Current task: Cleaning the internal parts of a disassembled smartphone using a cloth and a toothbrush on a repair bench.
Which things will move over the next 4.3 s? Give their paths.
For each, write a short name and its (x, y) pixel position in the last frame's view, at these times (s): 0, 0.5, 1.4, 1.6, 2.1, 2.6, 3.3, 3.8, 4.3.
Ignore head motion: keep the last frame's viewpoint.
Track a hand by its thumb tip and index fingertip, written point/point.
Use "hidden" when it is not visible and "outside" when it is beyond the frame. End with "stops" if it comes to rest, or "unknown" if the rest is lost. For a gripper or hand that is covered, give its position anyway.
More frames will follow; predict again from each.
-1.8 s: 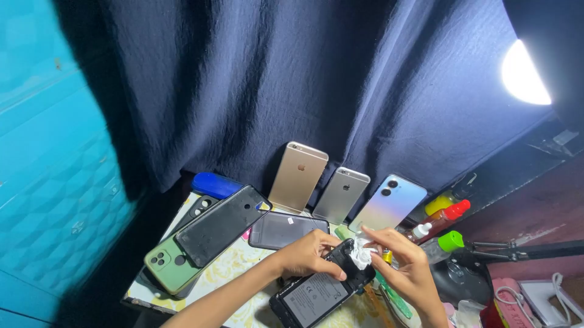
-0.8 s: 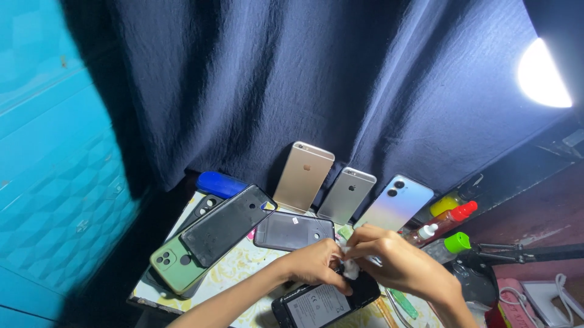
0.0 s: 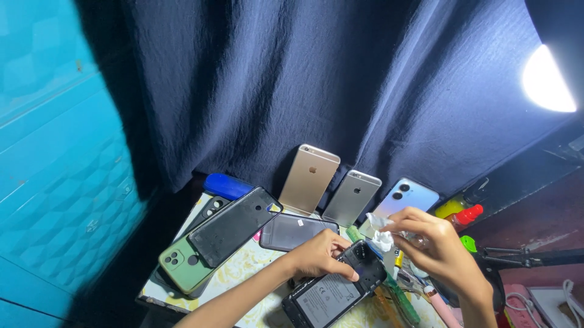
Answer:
crumpled white cloth: (381, 237) (342, 250) (346, 255) (367, 217) (383, 240) (366, 244) (370, 249) (364, 249) hidden
left hand: (358, 279)/(328, 258) (352, 271)/(347, 264) (355, 277)/(337, 267) (357, 275)/(327, 255) (356, 279)/(336, 266) (356, 284)/(335, 270) (356, 285)/(338, 270) (354, 284)/(344, 274) (357, 268)/(333, 258)
right hand: (391, 237)/(381, 236) (350, 245)/(344, 241) (351, 245)/(354, 248) (385, 231)/(376, 229) (353, 244)/(353, 238) (346, 251)/(357, 255) (351, 257)/(357, 257) (348, 253)/(358, 253) (372, 216)/(373, 219)

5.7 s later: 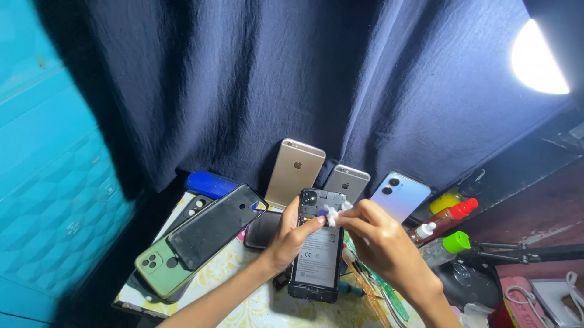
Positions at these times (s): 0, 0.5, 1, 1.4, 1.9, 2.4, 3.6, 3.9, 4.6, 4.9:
black smartphone with exposed battery: (318, 245) (316, 251) (314, 252) (317, 255) (319, 261) (323, 272) (321, 265) (321, 261) (320, 258) (318, 253)
crumpled white cloth: (332, 215) (341, 210) (330, 216) (340, 199) (340, 206) (326, 211) (345, 212) (353, 211) (348, 193) (368, 200)
left hand: (324, 217)/(327, 204) (327, 222)/(332, 208) (326, 224)/(331, 207) (329, 227)/(336, 208) (335, 236)/(344, 213) (341, 250)/(346, 219) (336, 239)/(341, 223) (333, 234)/(342, 217) (330, 231)/(339, 211) (327, 226)/(334, 209)
right hand: (350, 229)/(337, 223) (355, 222)/(345, 218) (349, 233)/(328, 225) (353, 213)/(342, 205) (351, 219)/(341, 208) (340, 221)/(329, 216) (358, 227)/(348, 224) (362, 226)/(354, 222) (359, 211)/(352, 202) (377, 211)/(374, 182)

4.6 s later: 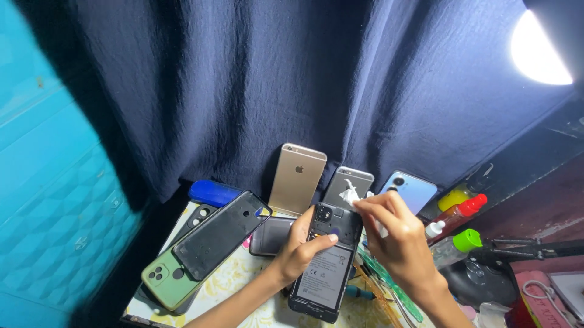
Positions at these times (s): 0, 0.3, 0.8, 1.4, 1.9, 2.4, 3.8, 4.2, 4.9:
black smartphone with exposed battery: (326, 262) (324, 258) (326, 262) (322, 251) (324, 258) (325, 260) (325, 266) stops
crumpled white cloth: (351, 195) (372, 201) (386, 193) (370, 204) (340, 230) (378, 199) (342, 222) (340, 223) (336, 236)
left hand: (335, 234)/(344, 214) (331, 229)/(338, 211) (335, 239)/(342, 226) (326, 225)/(330, 211) (334, 232)/(338, 216) (333, 235)/(341, 216) (338, 244)/(342, 228) (340, 238)/(343, 220) (344, 249)/(341, 235)
right hand: (363, 213)/(356, 204) (382, 212)/(377, 182) (386, 195)/(382, 187) (373, 214)/(372, 204) (346, 237)/(347, 232) (381, 208)/(379, 206) (350, 232)/(343, 229) (349, 232)/(343, 232) (345, 245)/(340, 249)

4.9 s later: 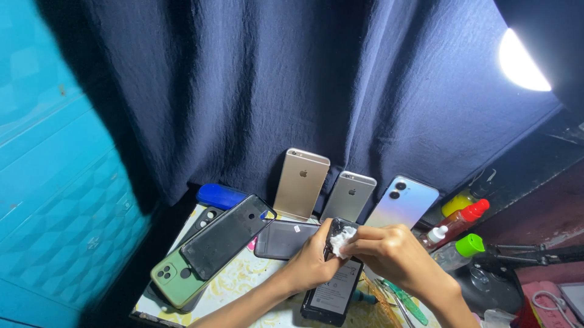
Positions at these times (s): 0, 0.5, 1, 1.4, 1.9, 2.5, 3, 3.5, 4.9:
crumpled white cloth: (341, 241) (347, 243) (338, 244) (333, 242) (336, 223) (349, 223) (350, 223) (354, 229) (354, 228)
left hand: (349, 254)/(346, 241) (352, 255)/(347, 243) (354, 260)/(345, 245) (351, 260)/(346, 245) (356, 264)/(350, 258) (355, 265)/(354, 253) (354, 262)/(356, 249) (356, 267)/(364, 248) (356, 266)/(362, 246)
right hand: (350, 251)/(345, 255) (354, 253)/(351, 258) (343, 254)/(342, 258) (338, 253)/(331, 257) (346, 232)/(340, 229) (350, 236)/(349, 230) (356, 234)/(353, 230) (358, 238)/(357, 237) (359, 235)/(358, 238)

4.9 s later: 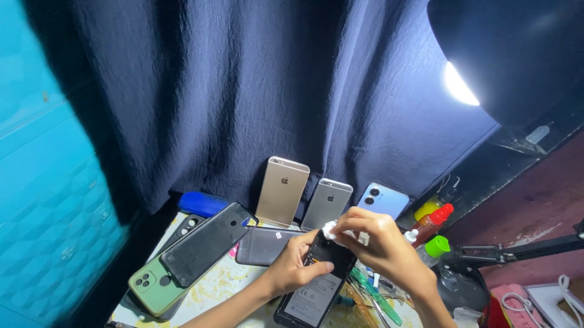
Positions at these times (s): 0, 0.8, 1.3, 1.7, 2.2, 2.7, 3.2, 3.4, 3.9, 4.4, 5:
black smartphone with exposed battery: (317, 282) (314, 286) (308, 272) (307, 263) (301, 261) (292, 247) (280, 228) (276, 224) (279, 212) (290, 206) (283, 208)
crumpled white cloth: (330, 230) (321, 230) (341, 227) (346, 209) (334, 208) (314, 225) (306, 254) (306, 255) (343, 218) (319, 227) (296, 251)
left hand: (333, 266)/(339, 247) (333, 271)/(336, 254) (325, 254)/(329, 236) (317, 240)/(322, 221) (309, 236)/(313, 220) (290, 218)/(295, 202) (266, 202)/(269, 196) (261, 197)/(266, 196) (258, 187)/(279, 192) (269, 185)/(285, 188) (260, 184)/(281, 189)
right hand: (334, 236)/(334, 239) (326, 235)/(327, 237) (343, 236)/(344, 237) (351, 219)/(347, 213) (338, 218)/(335, 214) (315, 236)/(311, 231) (309, 266)/(306, 264) (310, 266)/(309, 267) (349, 233)/(348, 196) (324, 240)/(318, 232) (292, 271)/(292, 260)

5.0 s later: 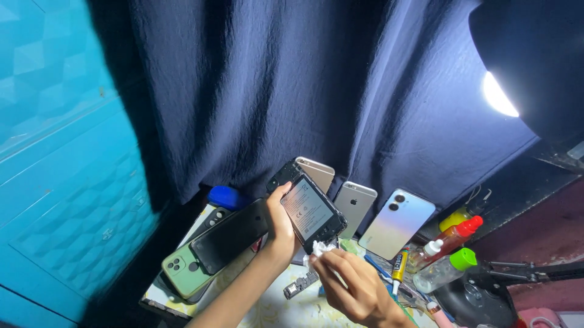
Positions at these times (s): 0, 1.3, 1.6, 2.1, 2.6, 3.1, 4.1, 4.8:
black smartphone with exposed battery: (307, 208) (311, 212) (312, 214) (323, 220) (346, 259) (350, 271) (342, 281) (343, 256)
crumpled white cloth: (319, 250) (340, 247) (335, 249) (309, 280) (374, 215) (372, 223) (361, 233) (386, 227)
left hand: (286, 183)/(306, 189) (299, 188)/(295, 184) (303, 191)/(296, 183) (313, 196)/(309, 186) (360, 237)/(366, 215) (370, 253)/(374, 234) (365, 264)/(359, 257) (353, 228)/(360, 214)
right hand: (315, 268)/(315, 258) (349, 258)/(339, 251) (343, 256)/(337, 250) (315, 291)/(310, 289) (379, 227)/(376, 219) (376, 234)/(373, 228) (362, 246)/(359, 245) (384, 210)/(372, 208)

